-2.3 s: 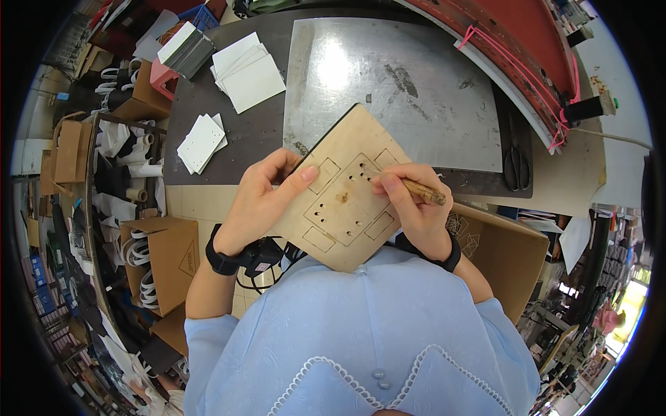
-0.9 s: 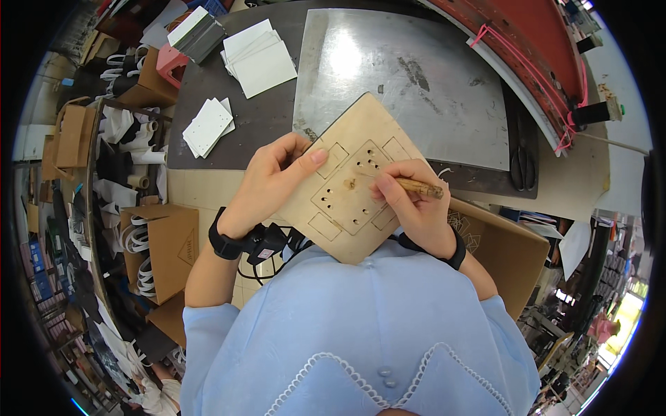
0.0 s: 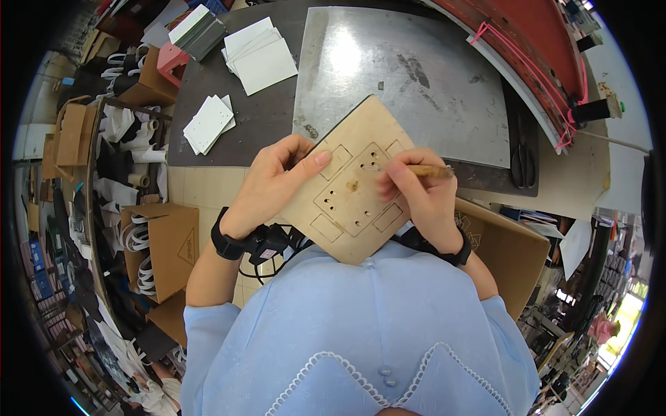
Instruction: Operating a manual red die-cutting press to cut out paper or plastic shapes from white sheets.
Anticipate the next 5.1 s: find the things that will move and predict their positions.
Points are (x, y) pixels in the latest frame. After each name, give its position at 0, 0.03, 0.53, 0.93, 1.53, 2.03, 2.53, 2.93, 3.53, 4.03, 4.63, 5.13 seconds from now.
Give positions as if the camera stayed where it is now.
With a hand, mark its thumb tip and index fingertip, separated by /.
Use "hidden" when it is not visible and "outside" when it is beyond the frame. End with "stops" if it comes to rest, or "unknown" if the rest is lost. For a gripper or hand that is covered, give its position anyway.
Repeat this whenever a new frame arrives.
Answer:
wooden cutting die board: (355, 183) (355, 183) (343, 149) (328, 111) (350, 94) (349, 139) (348, 146) (357, 154) (357, 139) (350, 118) (247, 47) (227, 47)
wooden-handled awl: (419, 171) (421, 170) (496, 161) (477, 164) (476, 154) (432, 180) (426, 192) (428, 208) (435, 201) (440, 182) (498, 150) (554, 138)
left hand: (325, 156)/(318, 165) (325, 156)/(317, 164) (301, 143)/(292, 139) (279, 97)/(277, 102) (316, 140)/(330, 124) (288, 179)/(282, 167) (300, 167)/(318, 168) (304, 173)/(316, 182) (302, 162)/(314, 173) (279, 139)/(298, 150) (237, 125)/(264, 125) (245, 120)/(270, 119)
right hand: (394, 166)/(388, 165) (396, 165)/(390, 164) (486, 150)/(480, 140) (459, 158)/(455, 143) (465, 128)/(451, 126) (411, 171)/(415, 168) (403, 182)/(412, 176) (406, 200)/(416, 195) (413, 187)/(421, 187) (412, 169)/(423, 163) (486, 137)/(473, 131) (544, 126)/(534, 122)

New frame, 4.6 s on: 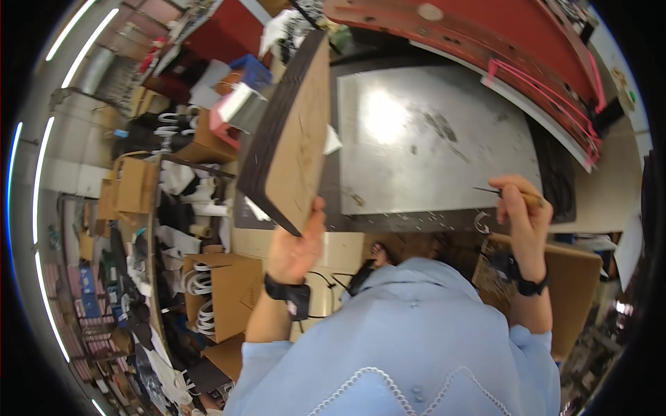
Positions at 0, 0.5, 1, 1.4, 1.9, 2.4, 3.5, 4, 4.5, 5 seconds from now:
wooden cutting die board: (291, 135) (276, 140) (299, 135) (341, 158) (328, 182) (337, 172) (406, 153) (432, 144) (432, 138) (432, 138)
wooden-handled awl: (517, 196) (559, 177) (550, 15) outside hidden hidden hidden hidden hidden hidden
white sheet: (311, 138) (311, 138) (311, 138) (311, 138) (311, 138) (311, 138) (311, 138) (315, 136) (303, 134) (439, 182)
left hand: (293, 203)/(316, 202) (300, 200)/(319, 199) (298, 204)/(317, 196) (299, 202)/(319, 191) (289, 232)/(309, 217) (289, 223)/(308, 212) (363, 169)/(380, 176) (325, 150)/(311, 136) (297, 145)/(290, 143) (403, 189)/(397, 166)
right hand: (504, 187)/(493, 182) (547, 171)/(540, 165) unknown

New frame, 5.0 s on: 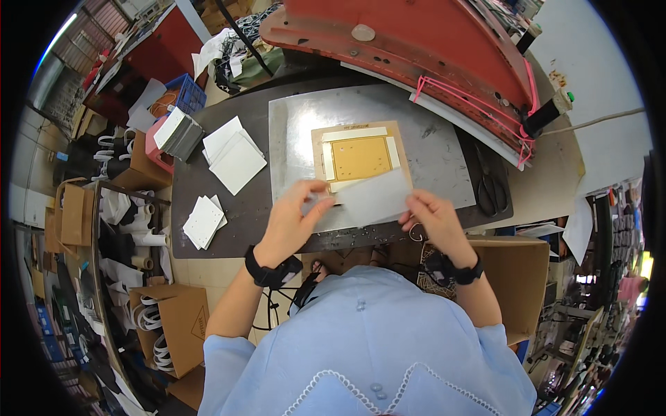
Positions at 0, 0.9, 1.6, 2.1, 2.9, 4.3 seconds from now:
red swing-arm press head: (421, 47) (421, 47) (421, 47) (421, 47) (421, 47) (404, 73)
white sheet: (369, 199) (364, 156) (358, 157) (360, 154) (362, 145) (352, 149)
left hand: (334, 209)/(327, 187) (341, 199)/(333, 165) (344, 195)/(337, 162) (345, 190)/(339, 159) (343, 182)/(338, 149) (422, 265)/(433, 181)
right hand: (409, 199)/(399, 201) (390, 159)/(391, 145) (383, 165)/(386, 149) (382, 181)/(386, 149) (381, 177)/(389, 145) (574, 166)/(576, 141)

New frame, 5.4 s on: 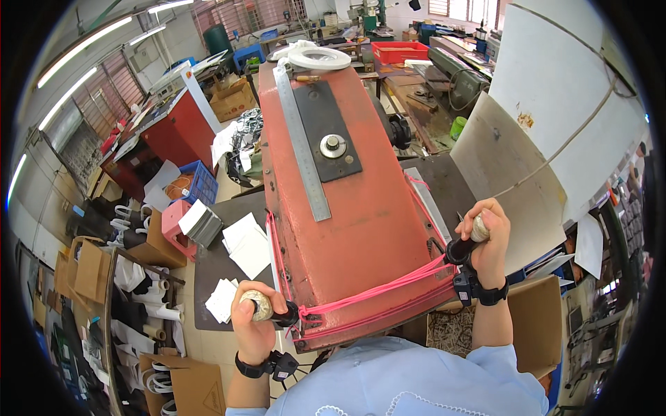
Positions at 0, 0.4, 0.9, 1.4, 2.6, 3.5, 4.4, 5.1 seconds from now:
red swing-arm press head: (338, 187) (358, 195) (387, 169) (392, 136) (393, 128) stops
white sheet: (343, 240) (343, 240) (343, 240) (343, 240) (337, 290) (226, 306) stops
white sheet: (253, 254) (253, 254) (253, 254) (253, 254) (253, 254) (253, 253) (363, 235) (356, 233)
left hand: (244, 299)/(268, 295) (261, 323)/(302, 288) (384, 317)/(387, 281) (343, 279)/(336, 252) (322, 298)/(325, 284) (251, 261)/(238, 269) (330, 264)/(324, 246) (341, 253)/(337, 235)
right hand: (487, 210)/(473, 214) (510, 182)/(494, 191) (526, 204)/(502, 182) (487, 192)/(508, 166) (389, 288)/(381, 281) (437, 295)/(436, 282) (388, 230)/(388, 233) (377, 233)/(381, 228)

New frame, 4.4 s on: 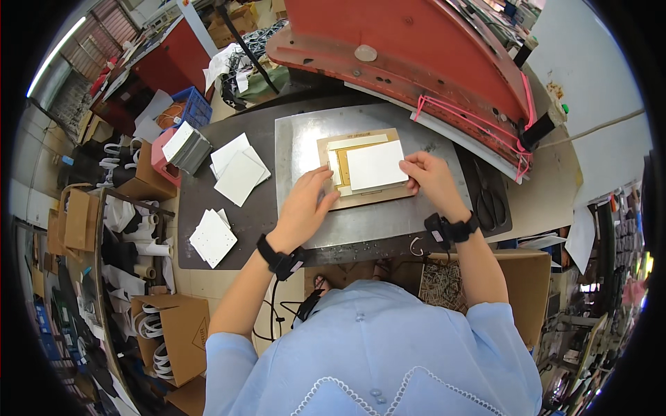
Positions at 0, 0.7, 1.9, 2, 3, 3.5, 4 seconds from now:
red swing-arm press head: (421, 57) (421, 57) (418, 57) (417, 55) (386, 118) (365, 116) (382, 125)
left hand: (334, 195)/(329, 174) (347, 183)/(344, 162) (310, 226)/(315, 217) (315, 231)/(320, 224) (291, 254)/(355, 217) (250, 242)/(282, 230) (281, 244)/(316, 225)
right hand: (403, 164)/(402, 167) (390, 165)/(394, 160) (537, 109)/(543, 105) (536, 110)/(542, 106) (563, 134)/(543, 118) (534, 153)/(518, 155) (549, 141)/(532, 142)

